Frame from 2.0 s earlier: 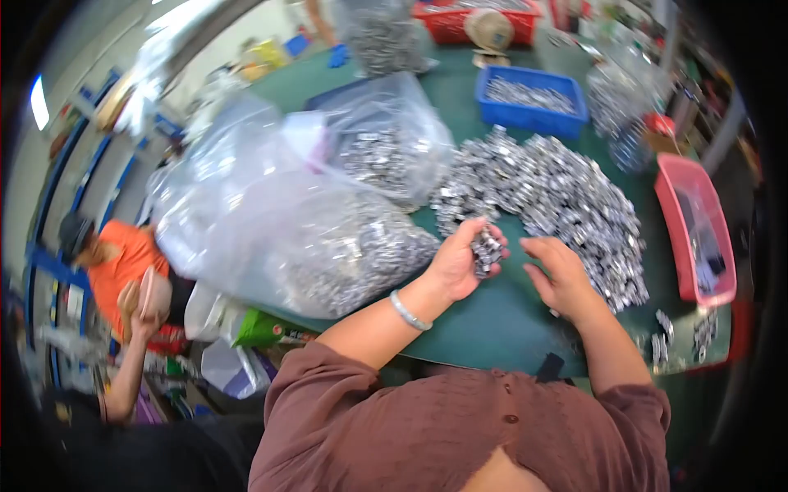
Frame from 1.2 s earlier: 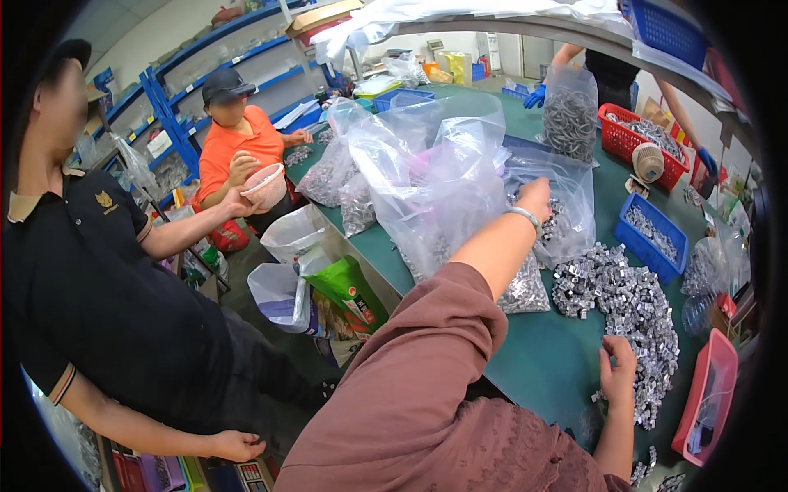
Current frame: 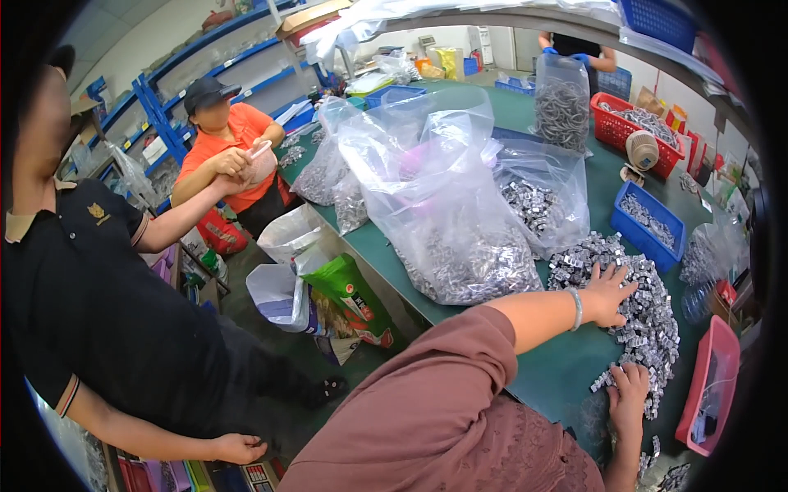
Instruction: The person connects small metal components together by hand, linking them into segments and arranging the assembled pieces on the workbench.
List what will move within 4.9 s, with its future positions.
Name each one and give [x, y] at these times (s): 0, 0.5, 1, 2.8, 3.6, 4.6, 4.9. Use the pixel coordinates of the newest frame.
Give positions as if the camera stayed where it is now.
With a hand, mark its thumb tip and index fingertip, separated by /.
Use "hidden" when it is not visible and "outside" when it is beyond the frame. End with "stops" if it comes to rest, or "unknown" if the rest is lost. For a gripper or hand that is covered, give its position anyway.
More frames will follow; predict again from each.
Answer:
curved silver metal link segment: hidden hidden hidden hidden hidden [619, 341] [608, 329]
left hand: [621, 323]/[634, 284] [599, 344]/[610, 330] [602, 289]/[609, 258] [517, 444]/[515, 445] [512, 455]/[523, 460] [542, 414]/[552, 415] [592, 325]/[595, 326]
right hand: [615, 392]/[618, 371] [592, 387]/[599, 367] [633, 309]/[644, 287] [595, 389]/[601, 383] [595, 385]/[600, 382] [625, 342]/[618, 342] [627, 329]/[618, 328]

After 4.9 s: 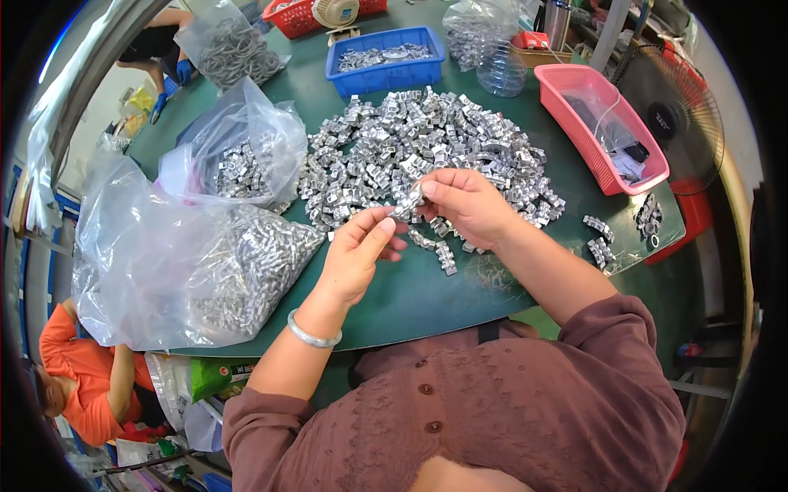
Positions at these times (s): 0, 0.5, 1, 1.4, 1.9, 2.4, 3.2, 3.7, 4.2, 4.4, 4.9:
curved silver metal link segment: [409, 203] [415, 207] [415, 218] [411, 216] [408, 218] [411, 228] [385, 239] [390, 247] stops
curved silver metal link segment: hidden hidden hidden hidden hidden hidden [432, 203] [417, 211] [410, 212] [407, 221] [415, 226]
left hand: [386, 219]/[393, 212] [390, 210]/[401, 214] [390, 220]/[398, 226] [386, 219]/[397, 220] [387, 216]/[401, 204] [390, 223]/[404, 206] [385, 214]/[397, 209] [393, 218]/[400, 216] [394, 219]/[403, 215] [401, 224]/[407, 223] [389, 214]/[411, 221]
right hand: [428, 183]/[419, 191] [438, 199]/[429, 205] [436, 208]/[424, 207] [435, 208]/[423, 207] [433, 225]/[423, 210] [442, 205]/[433, 196] [442, 213]/[435, 197] [439, 209]/[426, 195] [424, 231]/[420, 221] [423, 241]/[423, 228] [433, 215]/[430, 214]

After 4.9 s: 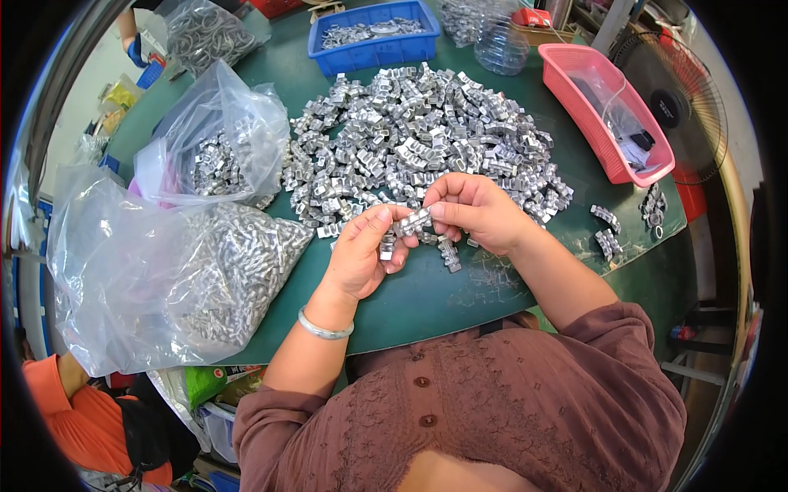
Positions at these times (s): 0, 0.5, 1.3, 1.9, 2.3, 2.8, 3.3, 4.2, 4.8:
curved silver metal link segment: [414, 221] [413, 213] [400, 212] [390, 230] [388, 242] [393, 250] [389, 252] [387, 244] hidden
curved silver metal link segment: hidden hidden hidden hidden hidden [410, 217] [410, 212] [396, 209] [365, 243]
left hand: [385, 209]/[409, 214] [380, 210]/[401, 206] [390, 218]/[394, 194] [391, 218]/[396, 199] [400, 220]/[403, 213] [407, 221]/[410, 223] [391, 220]/[399, 216] [381, 214]/[392, 202] [361, 207]/[367, 200]
right hand: [435, 209]/[430, 207] [438, 201]/[433, 198] [453, 188]/[445, 177] [444, 199]/[446, 191] [442, 207]/[441, 191] [426, 222]/[424, 209] [439, 208]/[427, 182] [436, 211]/[434, 198] [438, 231]/[441, 222]

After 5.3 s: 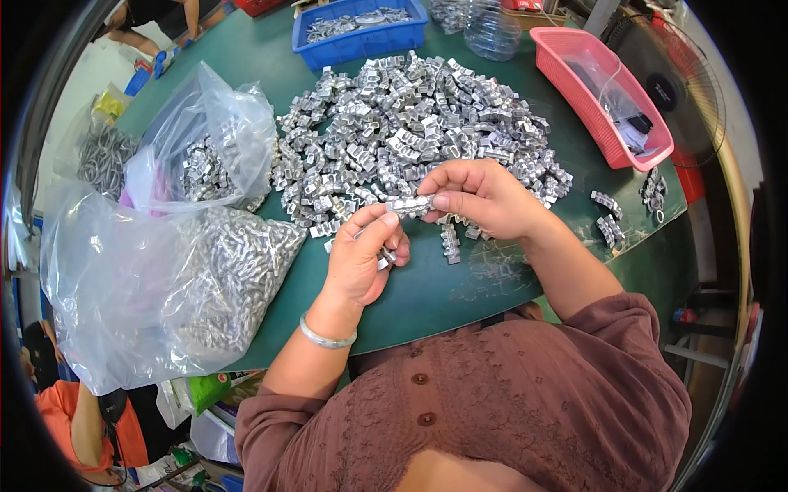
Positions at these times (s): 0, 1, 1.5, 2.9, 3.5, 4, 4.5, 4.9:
curved silver metal link segment: [409, 205] [400, 207] [349, 211] hidden hidden hidden hidden hidden
curved silver metal link segment: hidden hidden hidden [396, 202] [391, 210] [333, 210] [346, 216] hidden
curved silver metal link segment: hidden hidden hidden hidden hidden hidden [392, 204] [411, 216]
left hand: [390, 215]/[391, 213] [393, 221]/[394, 191] [338, 203]/[344, 179] [374, 208]/[386, 216] [373, 210]/[392, 198] [316, 205]/[334, 186] [333, 201]/[338, 185] [392, 215]/[392, 206]
right hand: [437, 200]/[423, 195] [434, 212]/[424, 193] [420, 209]/[424, 190] [423, 201]/[412, 192] [423, 211]/[410, 191] [420, 216]/[419, 201] [405, 208]/[404, 201] [411, 198]/[407, 206]

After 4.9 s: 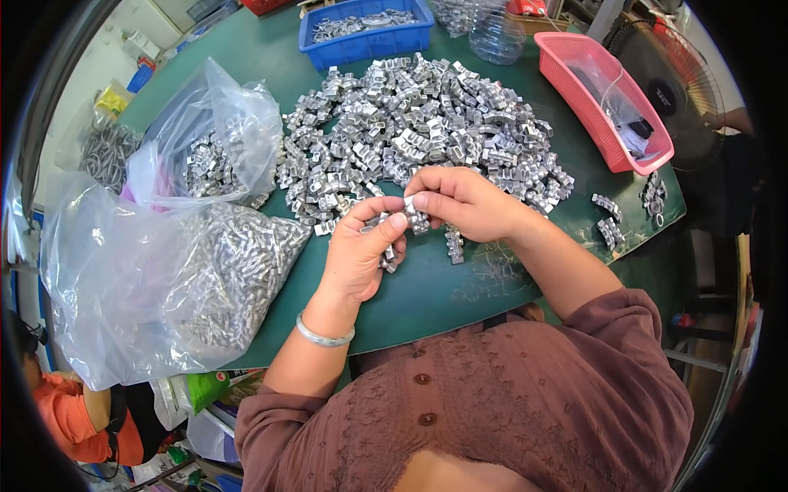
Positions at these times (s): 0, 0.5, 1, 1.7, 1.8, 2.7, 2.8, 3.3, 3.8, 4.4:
curved silver metal link segment: [416, 215] [414, 197] [409, 195] [408, 198] [406, 196] [403, 201] [403, 203] [399, 204] [377, 195] [370, 198]
left hand: [397, 214]/[397, 205] [401, 220]/[401, 216] [386, 210]/[390, 204] [379, 209]/[389, 203] [375, 206]/[385, 199] [382, 202]/[394, 208] [383, 206]/[394, 207] [389, 214]/[389, 185] [369, 206]/[364, 178] [351, 202]/[358, 177]
right hand: [417, 198]/[412, 206] [434, 176]/[421, 182] [436, 179]/[422, 186] [435, 190]/[423, 190] [432, 188]/[423, 191] [425, 197]/[416, 197] [426, 198]/[417, 197] [425, 214]/[412, 193] [431, 206]/[420, 175] [435, 205]/[424, 189]

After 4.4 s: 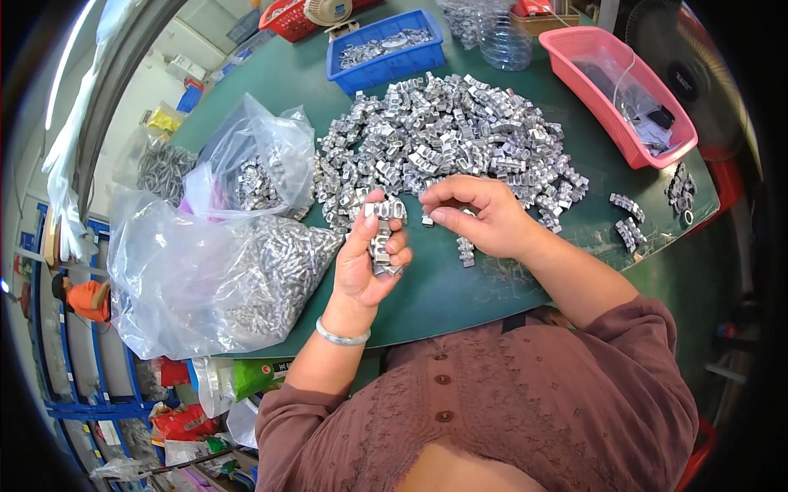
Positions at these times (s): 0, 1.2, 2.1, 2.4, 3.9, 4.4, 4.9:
smaller clear plastic bag of metal links: [256, 166] [256, 166] [256, 166] [256, 166] [237, 153] [244, 167] [244, 167]
curved silver metal link segment: [384, 210] [428, 257] hidden hidden hidden hidden hidden
left hand: [367, 215]/[374, 193] [406, 223]/[436, 230] [207, 156]/[216, 157] [252, 146]/[245, 153] [279, 156]/[272, 141] [412, 212]/[412, 210] [405, 219]/[418, 214]
right hand: [438, 215]/[427, 201] [443, 210]/[436, 210] [441, 203]/[434, 202] [449, 189]/[442, 187] [459, 188]/[457, 184] [452, 227]/[453, 218] [433, 224]/[419, 209]

